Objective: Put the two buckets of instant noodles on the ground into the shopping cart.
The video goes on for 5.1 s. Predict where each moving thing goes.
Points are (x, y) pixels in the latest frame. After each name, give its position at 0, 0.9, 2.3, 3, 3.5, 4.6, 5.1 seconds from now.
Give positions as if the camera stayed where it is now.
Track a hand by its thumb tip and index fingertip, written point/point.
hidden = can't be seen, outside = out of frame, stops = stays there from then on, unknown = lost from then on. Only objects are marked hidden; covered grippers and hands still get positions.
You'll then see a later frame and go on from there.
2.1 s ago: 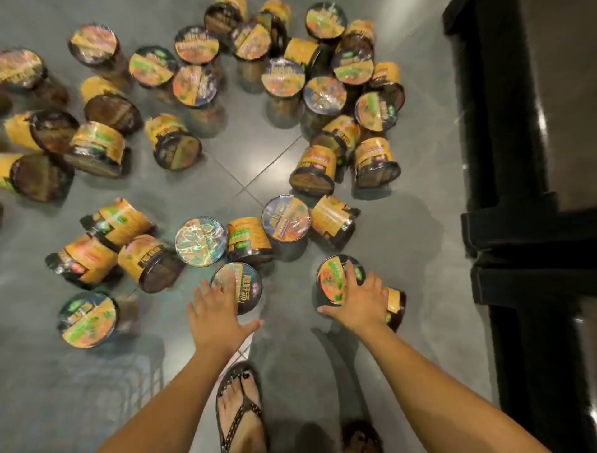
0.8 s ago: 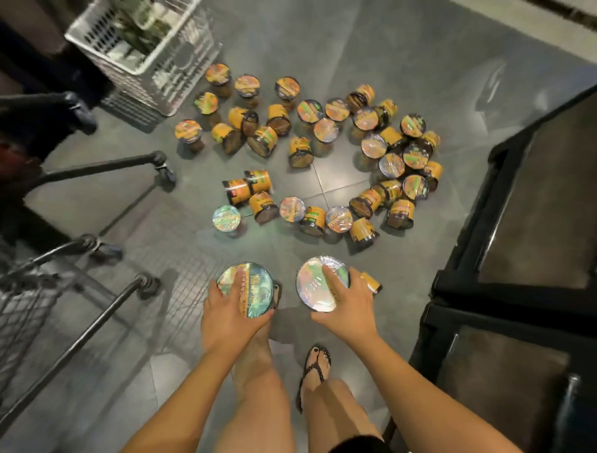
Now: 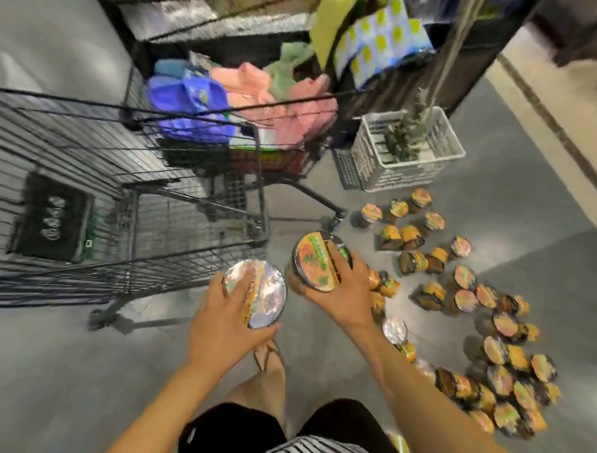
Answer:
yellow instant noodle bucket with black lid: (255, 293) (150, 213) (116, 242) stops
yellow instant noodle bucket with green label: (321, 262) (206, 169) (123, 201) stops
left hand: (279, 326)/(250, 271) (187, 204)/(126, 206) (137, 234)/(96, 241) (187, 196)/(165, 190) (345, 223)/(329, 196) (376, 298)/(382, 278) (349, 305)/(358, 280)
right hand: (300, 283)/(328, 247) (209, 192)/(198, 157) (130, 218)/(114, 191) (207, 206)/(220, 183) (366, 248)/(387, 235) (397, 342)/(416, 357) (380, 321)/(407, 330)

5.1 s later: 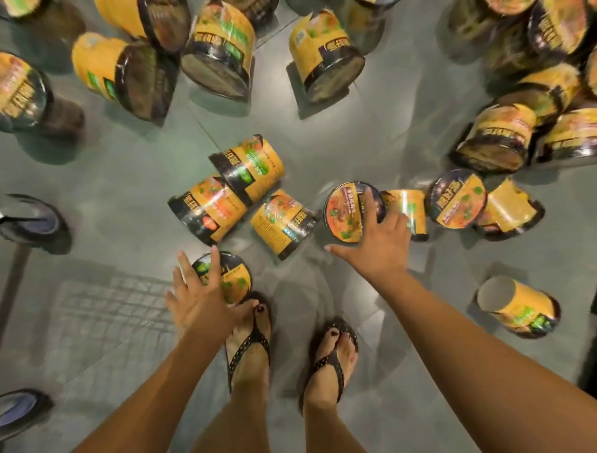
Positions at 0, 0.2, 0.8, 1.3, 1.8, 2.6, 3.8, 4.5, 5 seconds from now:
yellow instant noodle bucket with green label: (222, 278) (222, 278) (169, 385) hidden hidden hidden outside outside outside
yellow instant noodle bucket with black lid: (354, 212) (354, 212) (416, 315) hidden hidden hidden outside outside hidden
left hand: (259, 297)/(210, 244) (259, 295)/(213, 243) (242, 444)/(141, 331) unknown
right hand: (326, 243)/(372, 188) (320, 233)/(363, 174) (355, 384)/(419, 232) unknown

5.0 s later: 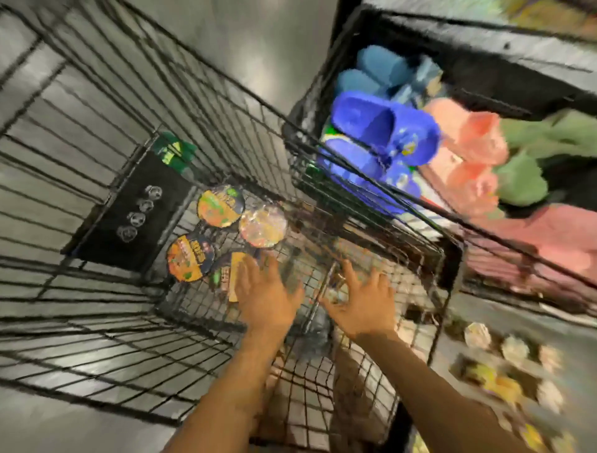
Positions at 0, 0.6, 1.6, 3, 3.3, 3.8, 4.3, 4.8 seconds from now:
left hand: (303, 279)/(267, 250) outside/(536, 384) outside outside outside outside outside outside
right hand: (321, 293)/(350, 255) (486, 452)/(535, 449) outside outside outside outside outside outside

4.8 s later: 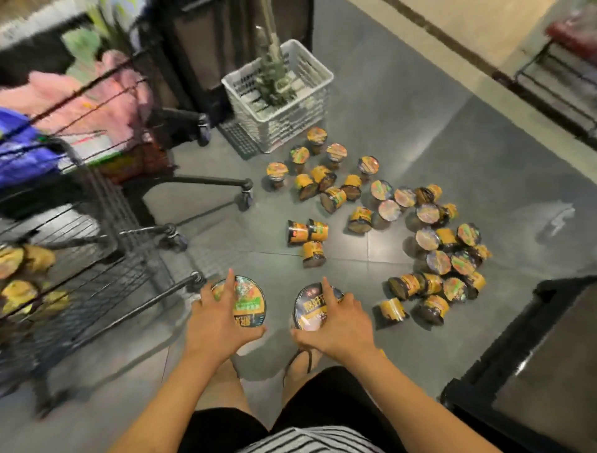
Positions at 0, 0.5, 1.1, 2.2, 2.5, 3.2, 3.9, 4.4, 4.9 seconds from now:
yellow instant noodle bucket with green label: (239, 302) outside outside (41, 267) (46, 271) (53, 271) (53, 271) hidden hidden
yellow instant noodle bucket with black lid: (317, 307) (107, 304) outside (41, 236) (41, 240) (43, 234) (43, 234) hidden hidden
left hand: (267, 326)/(229, 268) (41, 353)/outside outside (58, 245)/(24, 283) (63, 249)/(25, 290) (23, 241)/(1, 253) (151, 209)/(142, 172) (303, 222)/(299, 190) (345, 216)/(337, 190)
right hand: (291, 326)/(325, 274) (60, 338)/(118, 262) outside (53, 250)/(22, 227) (52, 255)/(20, 231) (36, 233)/(31, 197) (178, 214)/(212, 186) (332, 239)/(361, 229) (383, 228)/(405, 224)

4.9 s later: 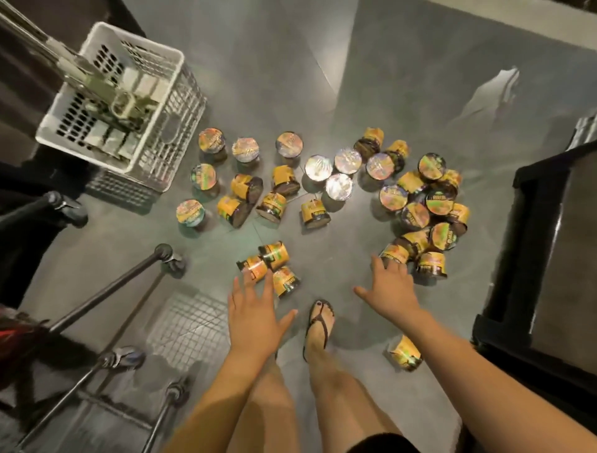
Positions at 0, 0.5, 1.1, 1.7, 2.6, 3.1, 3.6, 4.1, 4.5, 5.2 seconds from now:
yellow instant noodle bucket with green label: (271, 207) (271, 207) (276, 207) (285, 210) (279, 209) (249, 219) (170, 280) outside outside outside
yellow instant noodle bucket with green label: (314, 213) (314, 213) (311, 216) (311, 225) (312, 216) (314, 221) (268, 254) (137, 440) outside outside
left hand: (297, 305)/(267, 266) (286, 249)/(273, 224) (283, 219)/(283, 198) (293, 219)/(281, 193) (288, 223)/(274, 192) (267, 236)/(238, 199) (215, 302)/(133, 248) outside outside outside
right hand: (353, 283)/(375, 255) (314, 238)/(322, 214) (300, 225)/(308, 199) (314, 211)/(320, 226) (301, 225)/(322, 199) (297, 233)/(323, 199) (237, 290)/(273, 203) outside/(121, 350) outside outside

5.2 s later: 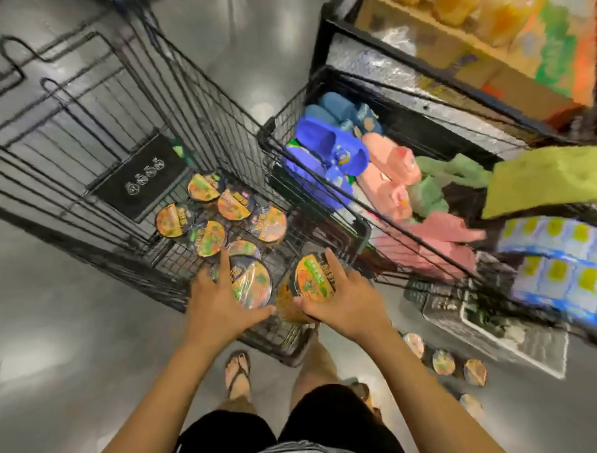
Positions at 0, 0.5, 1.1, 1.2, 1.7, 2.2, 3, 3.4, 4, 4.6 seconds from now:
yellow instant noodle bucket with green label: (244, 283) (265, 280) (273, 277) (274, 277) (274, 278) (274, 278) hidden hidden hidden hidden
yellow instant noodle bucket with green label: (313, 279) (301, 237) (297, 242) (297, 242) (300, 244) (300, 244) hidden hidden hidden hidden
left hand: (276, 305)/(220, 248) (294, 281)/(240, 268) (297, 276)/(250, 268) (300, 277)/(251, 268) (290, 268)/(253, 256) (319, 312)/(305, 267) outside outside (415, 415)/(429, 390) (422, 405)/(430, 390)
right hand: (294, 297)/(328, 245) (294, 256)/(297, 214) (291, 261)/(292, 222) (291, 262)/(291, 222) (298, 251)/(309, 223) (328, 326)/(352, 322) outside outside (430, 451)/outside (434, 435)/(455, 448)

